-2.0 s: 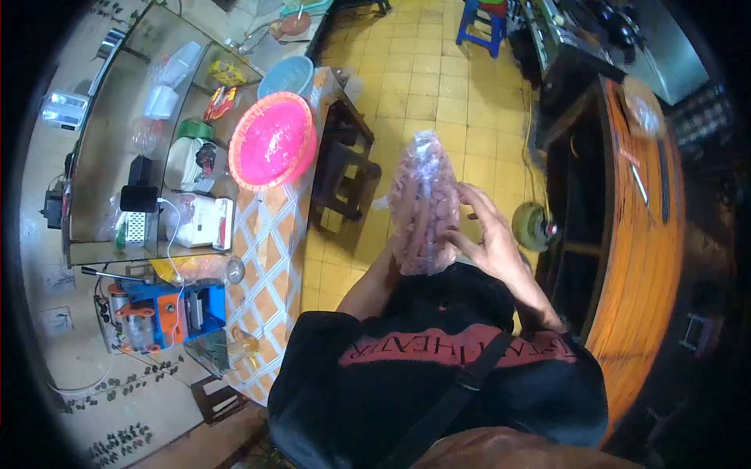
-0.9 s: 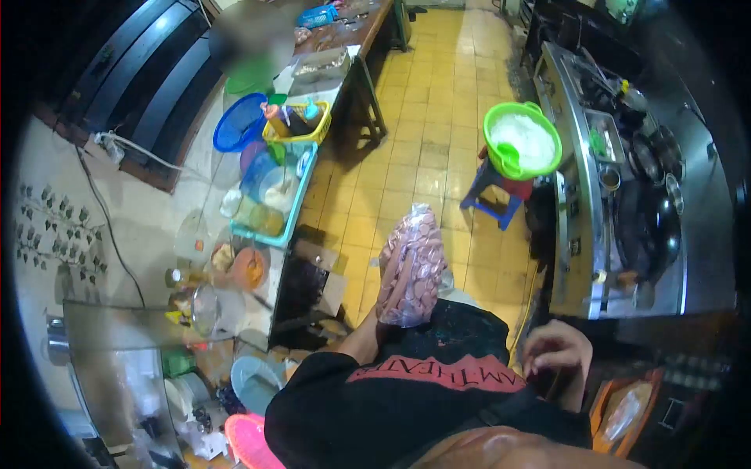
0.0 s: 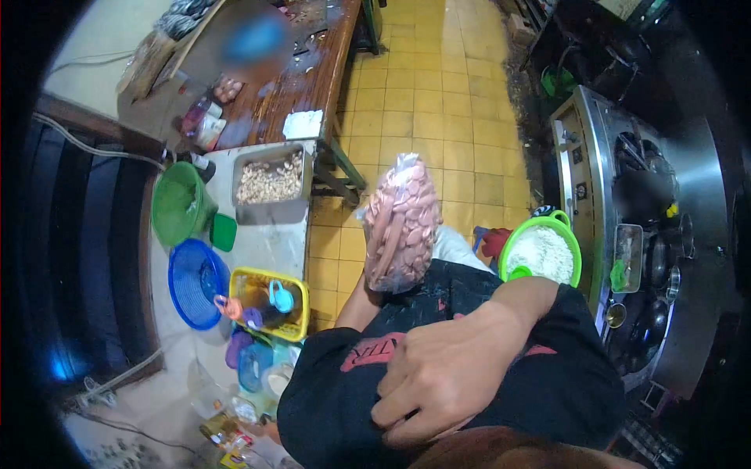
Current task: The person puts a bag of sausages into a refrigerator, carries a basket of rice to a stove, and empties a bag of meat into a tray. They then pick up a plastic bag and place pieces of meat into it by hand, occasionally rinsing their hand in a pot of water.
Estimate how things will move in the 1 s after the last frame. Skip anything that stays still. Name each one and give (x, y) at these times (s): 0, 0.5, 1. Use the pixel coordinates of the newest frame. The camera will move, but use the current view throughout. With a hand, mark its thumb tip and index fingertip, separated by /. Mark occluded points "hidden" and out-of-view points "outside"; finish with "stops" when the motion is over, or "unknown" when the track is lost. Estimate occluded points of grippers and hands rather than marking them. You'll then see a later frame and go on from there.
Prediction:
clear bag of sausages: (401, 225) (398, 43) outside
left hand: (386, 211)/(412, 198) (380, 35)/(416, 30) outside
right hand: (421, 439)/(405, 418) outside outside

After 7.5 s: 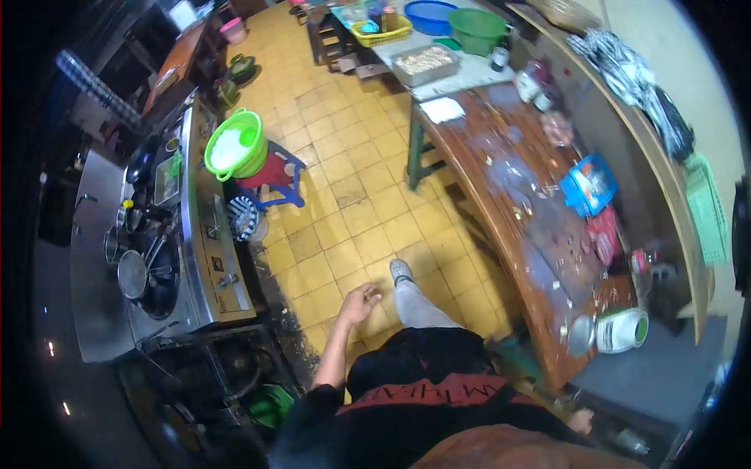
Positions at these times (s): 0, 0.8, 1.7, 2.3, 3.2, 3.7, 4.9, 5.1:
green basket of rice: (235, 145) (235, 145) (234, 146) (252, 141) (316, 125) (319, 154) (328, 373) (319, 405)
left hand: (379, 293)/(374, 285) (303, 244)/(305, 249) (254, 156)/(256, 166) (273, 151)/(274, 157) (360, 115)/(362, 119) (372, 146)/(376, 149) (391, 375)/(392, 377) (371, 409)/(373, 409)
right hand: (584, 409)/(585, 417) (394, 140)/(392, 131) (227, 131)/(220, 131) (239, 130)/(238, 132) (282, 137)/(280, 138) (281, 162)/(279, 167) (290, 353)/(291, 353) (282, 383)/(280, 381)

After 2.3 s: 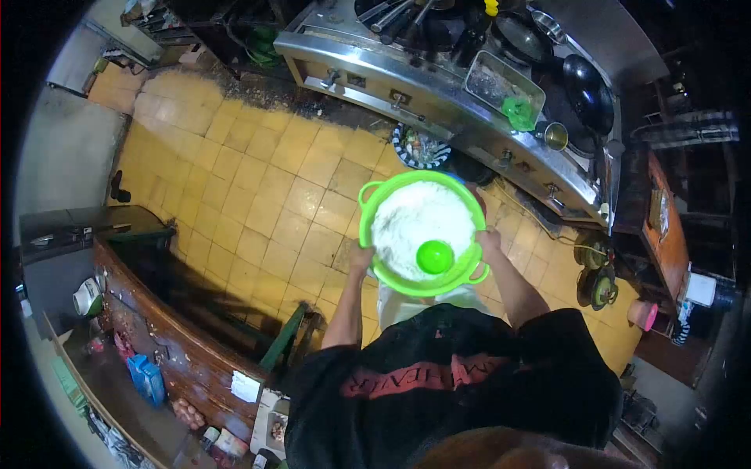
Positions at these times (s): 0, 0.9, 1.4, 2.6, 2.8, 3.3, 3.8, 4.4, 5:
green basket of rice: (422, 232) (319, 308) (268, 278) (153, 135) (165, 105) (185, 105) (173, 92) (188, 89) (188, 89)
left hand: (375, 241)/(372, 236) (301, 347)/(297, 343) (248, 320)/(246, 319) (131, 170)/(132, 169) (146, 134)/(146, 135) (163, 128)/(165, 128) (200, 116)/(194, 110) (350, 125)/(348, 125) (505, 90)/(505, 85)
right hand: (476, 230)/(476, 227) (362, 267)/(365, 264) (314, 238)/(312, 232) (189, 108)/(193, 107) (194, 82)/(202, 79) (201, 88)/(214, 81) (345, 217)/(355, 212) (372, 257)/(380, 258) (519, 162)/(528, 159)

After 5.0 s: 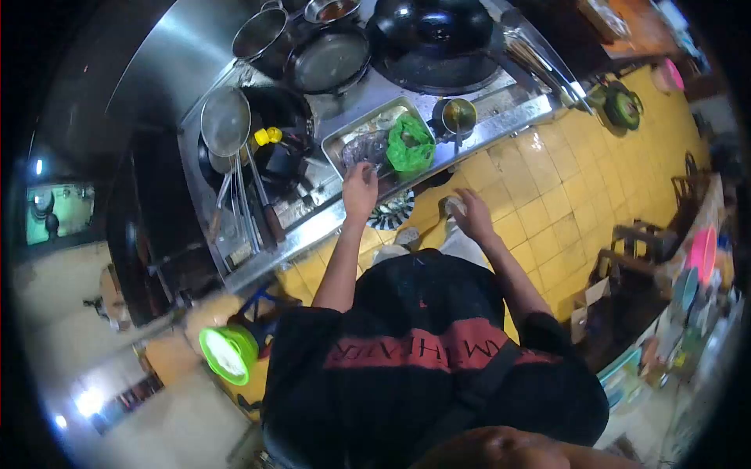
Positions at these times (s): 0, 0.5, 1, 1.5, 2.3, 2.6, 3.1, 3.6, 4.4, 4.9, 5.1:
green plastic bag: (410, 144) (402, 138) (386, 123) (396, 112) (388, 117) (389, 111) (391, 100) (386, 103) (371, 98) (376, 88) (374, 90)
left hand: (373, 169)/(368, 163) (375, 188)/(370, 182) (372, 176)/(365, 172) (386, 142)/(380, 139) (376, 145)/(371, 141) (372, 149)/(368, 145) (383, 123)/(382, 123) (367, 116)/(359, 121) (379, 162)/(371, 156) (395, 133)/(386, 132) (387, 134)/(379, 137)
right hand: (453, 204)/(457, 188) (415, 151)/(407, 144) (393, 105)/(385, 97) (401, 87)/(396, 86) (401, 97)/(394, 85) (401, 87)/(397, 74) (418, 138)/(413, 113) (412, 122)/(409, 116) (394, 73)/(384, 70) (399, 73)/(393, 66) (399, 79)/(391, 76)

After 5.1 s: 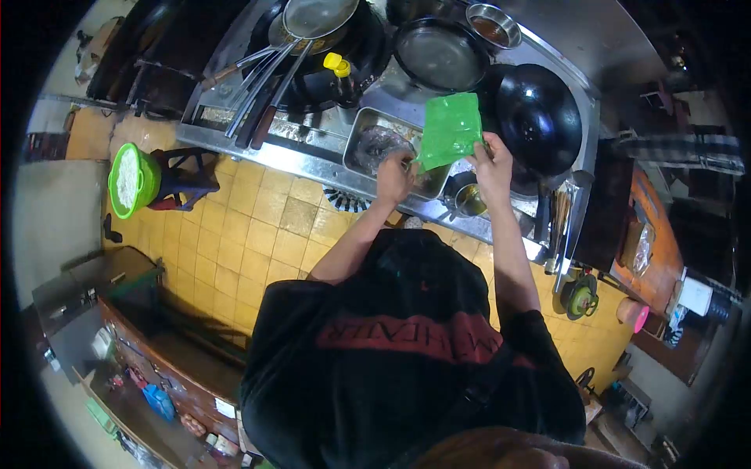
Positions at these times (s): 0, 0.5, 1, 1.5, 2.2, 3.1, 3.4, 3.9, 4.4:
green plastic bag: (451, 130) (461, 126) (468, 135) (361, 194) (319, 211) (351, 198) stops
clear plastic bag: (377, 148) (377, 148) (377, 148) (377, 148) (377, 148) (376, 146) (382, 152) (387, 149) (398, 152)
pile of raw meat pieces: (377, 150) (377, 150) (377, 150) (377, 150) (377, 150) (377, 150) (381, 157) (392, 159) (401, 161)
left hand: (418, 161)/(409, 155) (392, 205)/(388, 201) (430, 202)/(431, 197) (327, 316)/(326, 316) (371, 367)/(374, 366) (300, 286)/(300, 283) (313, 215)/(312, 208) (361, 159)/(360, 145) (379, 139)/(381, 124)
right hand: (475, 143)/(473, 133) (505, 132)/(502, 124) (502, 145)/(497, 127) (409, 194)/(401, 184) (347, 203)/(344, 201) (378, 150)/(381, 141) (381, 135)/(381, 135) (403, 127)/(398, 119) (413, 128)/(407, 119)

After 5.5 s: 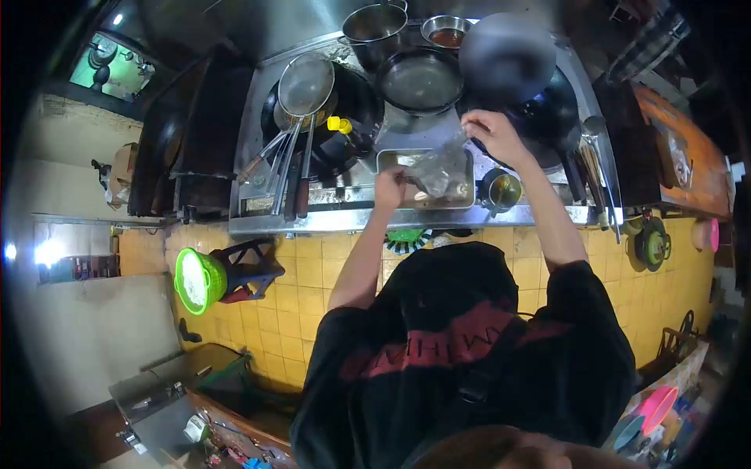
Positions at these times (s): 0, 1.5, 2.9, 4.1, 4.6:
clear plastic bag: (439, 168) (416, 149) (453, 149) (409, 240) hidden
left hand: (405, 174)/(405, 168) (416, 158)/(399, 138) (432, 369)/(421, 369) (459, 397)/(460, 396) (446, 380)/(442, 379)
right hand: (468, 126)/(463, 122) (426, 143)/(412, 127) (456, 159)/(449, 155) (408, 237)/(406, 232) (417, 263)/(416, 259)

